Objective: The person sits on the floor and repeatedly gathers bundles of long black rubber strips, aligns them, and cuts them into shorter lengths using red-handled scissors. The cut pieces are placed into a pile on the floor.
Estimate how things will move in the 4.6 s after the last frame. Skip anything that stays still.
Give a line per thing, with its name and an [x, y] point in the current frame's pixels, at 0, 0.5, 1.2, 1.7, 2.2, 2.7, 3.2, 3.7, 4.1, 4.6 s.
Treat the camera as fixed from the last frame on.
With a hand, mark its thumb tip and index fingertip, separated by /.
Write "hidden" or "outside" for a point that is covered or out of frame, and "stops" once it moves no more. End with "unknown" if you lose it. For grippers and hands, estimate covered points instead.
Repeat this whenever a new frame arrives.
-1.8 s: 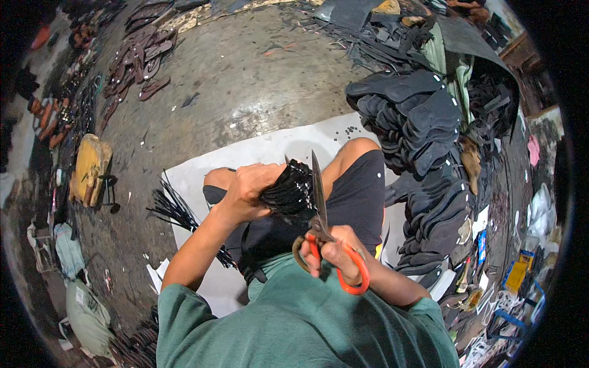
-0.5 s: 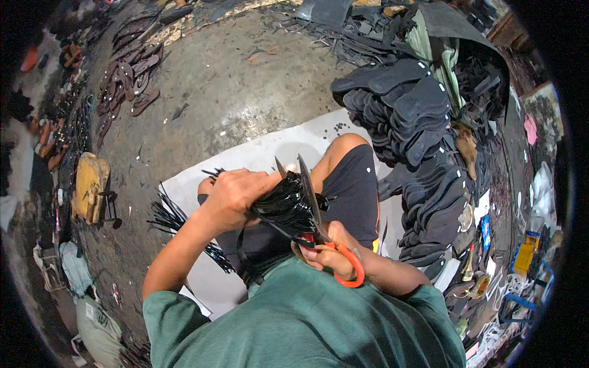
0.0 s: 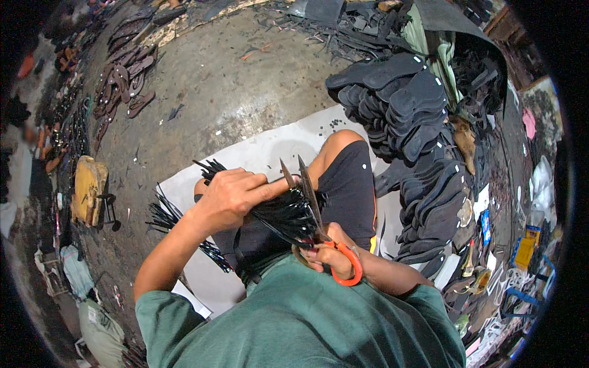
red-handled scissors: [319, 236] [324, 234] [331, 214] [341, 230] [332, 244] stops
bundle of black rubber strips: [271, 208] [279, 214] [279, 170] [274, 142] stops
bundle of black rubber strips: [177, 222] [177, 222] [177, 222] [177, 222] [170, 226] [164, 237] [119, 232] [87, 267] [89, 259] [113, 244]
left hand: [257, 205]/[284, 180] [265, 206]/[293, 190] [272, 172]/[297, 149] [283, 135]/[276, 131] [182, 204]/[173, 216] [173, 225]/[174, 221] [127, 195]/[136, 188] [79, 252]/[83, 235] [97, 226]/[97, 206] [86, 218]/[86, 211]
right hand: [308, 256]/[315, 261] [311, 250]/[320, 260] [339, 214]/[324, 240] [348, 251]/[347, 233] [293, 171]/[292, 153] [199, 223]/[200, 208] [180, 233]/[189, 227] [152, 222]/[144, 203] [150, 231]/[163, 248] [246, 180]/[248, 181]

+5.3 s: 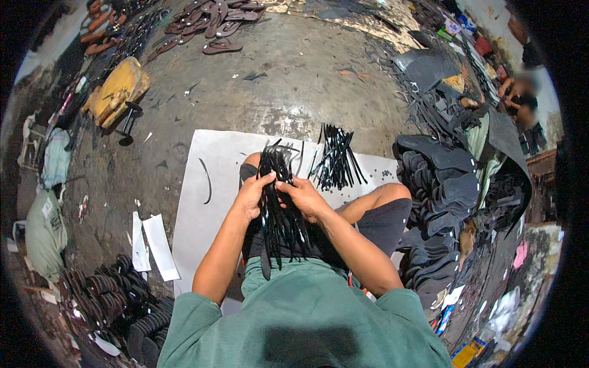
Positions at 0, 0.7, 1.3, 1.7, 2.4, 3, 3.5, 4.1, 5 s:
bundle of black rubber strips: [279, 198] [268, 175] [350, 151] [390, 190] [439, 218] [486, 223] [478, 219] [474, 213] [500, 219]
left hand: [274, 171]/[279, 175] [267, 142]/[288, 145] [310, 96]/[326, 96] [337, 118]/[347, 126] [360, 128]/[362, 141] [394, 130]/[395, 144] [404, 143]/[406, 144] [411, 128]/[411, 136] [443, 120]/[444, 133]
right hand: [278, 183]/[274, 185] [277, 193]/[273, 180] [352, 88]/[366, 48] [347, 93]/[337, 74] [367, 93]/[359, 62] [402, 95]/[401, 46] [437, 78]/[421, 74] [427, 127]/[433, 107] [461, 107]/[455, 90]

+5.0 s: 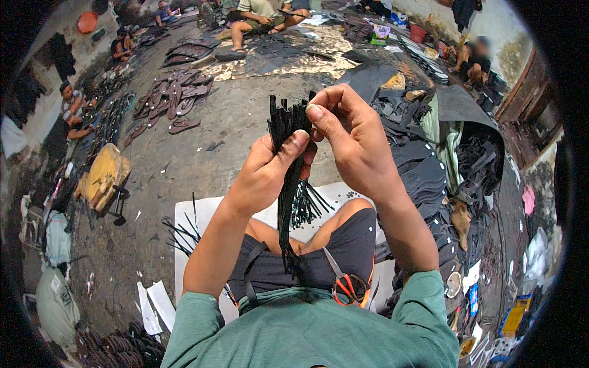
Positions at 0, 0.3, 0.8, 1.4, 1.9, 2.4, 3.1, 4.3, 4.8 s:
bundle of black rubber strips: [291, 179] [295, 176] [288, 194] [234, 175] [311, 222] [294, 210] [268, 197] [268, 200] [307, 224]
left hand: [301, 132]/[319, 140] [297, 136]/[311, 146] [265, 112]/[273, 113] [131, 64]/[139, 71] [331, 238]/[323, 235] [311, 200]/[311, 208] [255, 159]/[266, 168] [271, 169]/[265, 182] [316, 251]/[313, 202]
right hand: [312, 114]/[308, 103] [302, 135]/[296, 94] [287, 144]/[354, 76] [300, 254]/[292, 223] [341, 219]/[339, 193] [301, 242]/[302, 228] [300, 248]/[305, 220] [285, 244]/[290, 234] [318, 237]/[319, 223]

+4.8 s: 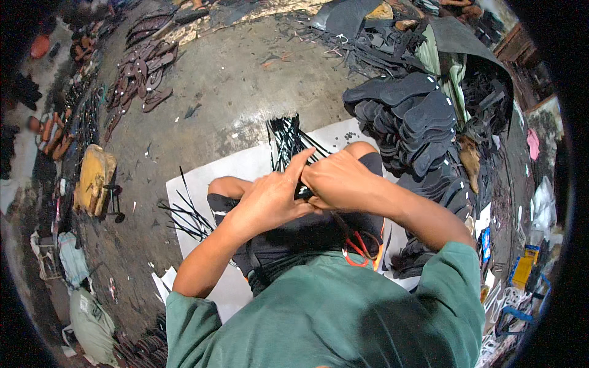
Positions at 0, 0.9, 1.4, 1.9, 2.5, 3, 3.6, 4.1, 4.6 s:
red-handled scissors: [353, 241] [342, 246] [328, 231] [331, 217] [323, 221] [327, 220] [337, 221] [338, 215] [345, 218]
bundle of black rubber strips: [303, 187] [259, 149] [286, 168] [303, 175] [298, 182] [301, 187] [299, 188] [300, 173] [305, 185]
left hand: [318, 219]/[306, 158] [276, 164]/[262, 132] [296, 182]/[288, 147] [304, 192]/[315, 175] [299, 205]/[303, 175] [295, 203]/[306, 171] [302, 207]/[311, 154] [295, 179]/[307, 146] [302, 192]/[316, 155]
right hand: [318, 200]/[317, 182] [333, 270]/[321, 257] [322, 256]/[303, 251] [326, 235]/[317, 242] [311, 237]/[302, 244] [317, 238]/[301, 247] [355, 232]/[301, 249] [351, 229]/[293, 224] [353, 232]/[307, 247]

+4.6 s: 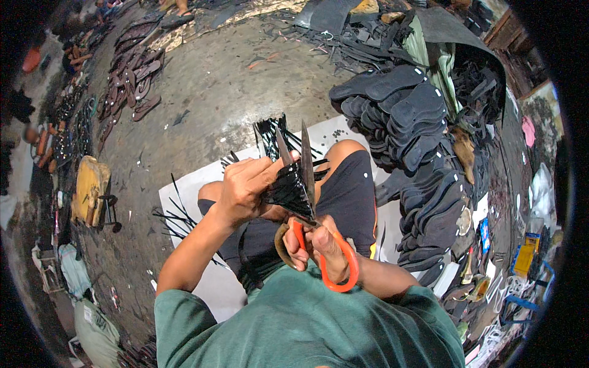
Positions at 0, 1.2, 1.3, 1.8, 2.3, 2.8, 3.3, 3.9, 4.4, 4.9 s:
red-handled scissors: [312, 224] [329, 241] [327, 239] [288, 245] stops
bundle of black rubber strips: [285, 188] [279, 156] [276, 151] stops
small bundle of black rubber strips: [179, 218] [179, 218] [179, 218] [192, 236] [148, 235] [188, 225] [200, 228] [198, 227] [204, 233] [208, 233]
left hand: [282, 196]/[292, 157] [268, 128]/[261, 132] [258, 128]/[251, 132] [208, 228]/[194, 238] [141, 216]/[144, 208] [209, 205]/[219, 201] [211, 210]/[220, 205] [215, 210]/[219, 206] [217, 214]/[222, 210] [219, 214]/[224, 212]
right hand: [328, 235]/[289, 250] [350, 258]/[355, 237] [352, 258]/[356, 239] [340, 223]/[344, 207] [196, 231]/[187, 200] [214, 213]/[218, 221] [253, 209]/[258, 209] [252, 210]/[256, 215] [255, 222]/[258, 228] [249, 225]/[253, 229]

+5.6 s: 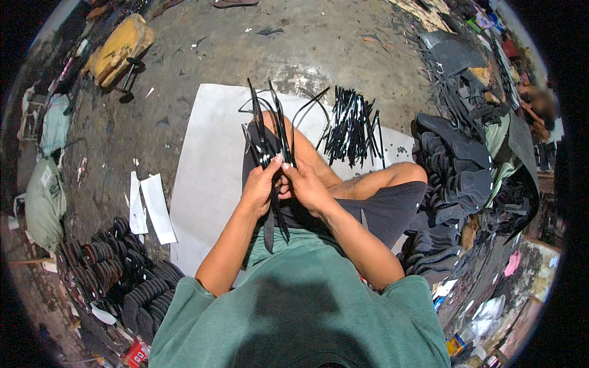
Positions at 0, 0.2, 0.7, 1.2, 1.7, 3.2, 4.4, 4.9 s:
small bundle of black rubber strips: [273, 166] [273, 166] [274, 168] [278, 172] [280, 167] [280, 131] [431, 143] [451, 147]
left hand: [279, 157]/[285, 167] [268, 149]/[280, 151] [263, 141]/[272, 138] [279, 152]/[278, 143] [271, 144]/[280, 145] [254, 55]/[265, 60] [451, 112]/[444, 127] [472, 138]/[461, 151]
right hand: [285, 164]/[278, 172] [289, 177]/[286, 189] [280, 201]/[297, 200] [294, 192]/[286, 199] [297, 186]/[292, 197] [309, 198]/[313, 199] [479, 102]/[497, 41] [494, 133]/[518, 77]

